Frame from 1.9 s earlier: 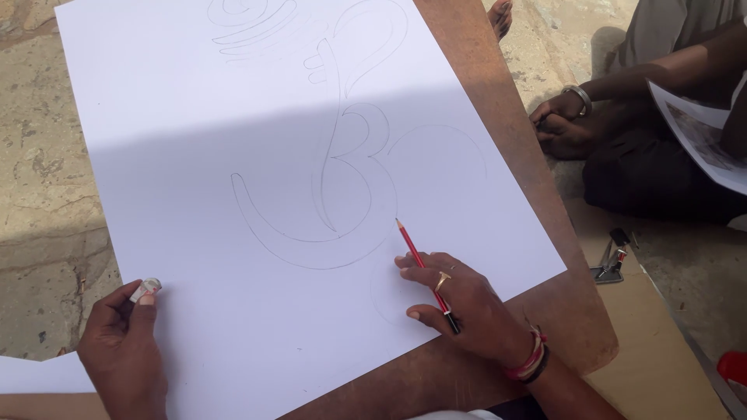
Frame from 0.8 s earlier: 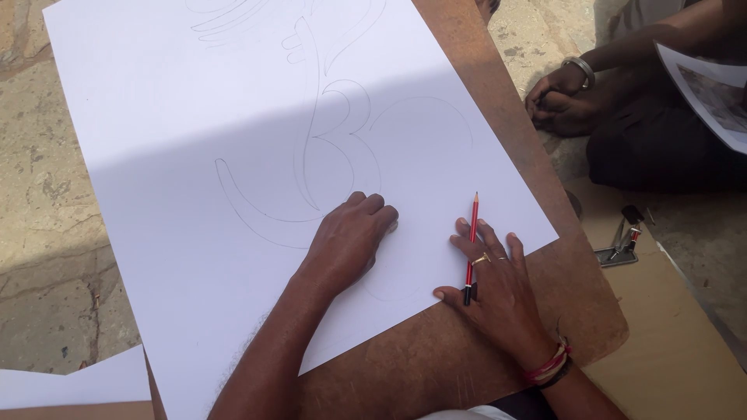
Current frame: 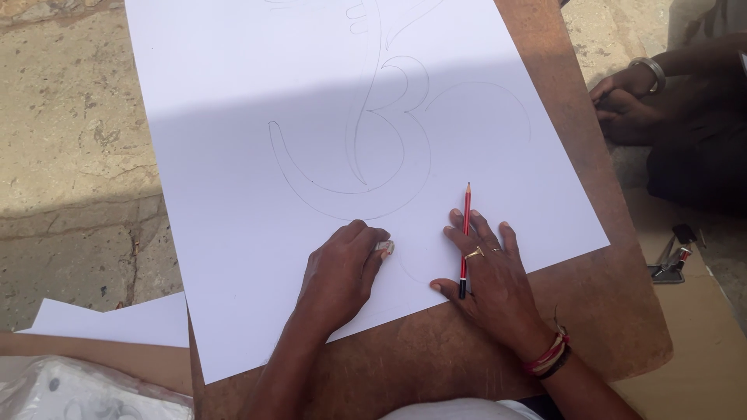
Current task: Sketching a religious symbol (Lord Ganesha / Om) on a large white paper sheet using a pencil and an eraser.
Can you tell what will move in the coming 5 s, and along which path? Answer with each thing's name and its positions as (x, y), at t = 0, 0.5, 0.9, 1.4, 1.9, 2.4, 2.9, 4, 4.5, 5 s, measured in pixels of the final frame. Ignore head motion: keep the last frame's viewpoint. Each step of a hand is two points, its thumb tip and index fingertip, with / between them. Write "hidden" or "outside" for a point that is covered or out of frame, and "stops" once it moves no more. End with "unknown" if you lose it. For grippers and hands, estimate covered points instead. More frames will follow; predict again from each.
red pencil with black end: (465, 240) (467, 238) (381, 336) (579, 177) (579, 126) (579, 134) (573, 127) (580, 160) (576, 177) (581, 159)
small white eraser: (384, 247) (403, 257) (323, 245) (324, 249) stops
left hand: (380, 253)/(383, 240) (400, 259)/(398, 258) (325, 250)/(322, 240) (325, 252)/(322, 243) (324, 257)/(321, 245) stops
right hand: (432, 287)/(452, 232) (431, 285)/(451, 227) (382, 371)/(364, 328) (582, 172)/(567, 162) (578, 121)/(568, 120) (574, 130)/(567, 126) (567, 122)/(559, 121) (574, 156)/(568, 151) (569, 173)/(562, 167) (576, 155)/(571, 150)

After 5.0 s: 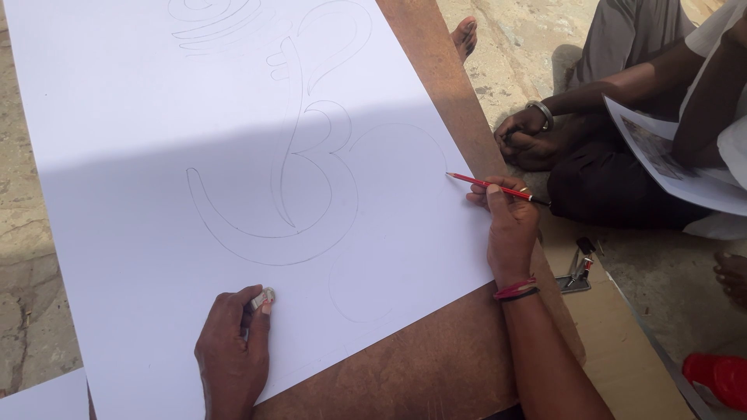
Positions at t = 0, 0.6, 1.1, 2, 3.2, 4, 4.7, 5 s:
red pencil with black end: (497, 189) (497, 185) (496, 202) (466, 227) (498, 182) (493, 200) (457, 233) (439, 245)
right hand: (493, 185)/(488, 181) (491, 183)/(486, 178) (490, 198)/(484, 193) (458, 226)/(451, 221) (491, 180)/(486, 174) (484, 197)/(478, 191) (447, 231)/(440, 227) (429, 243)/(422, 238)

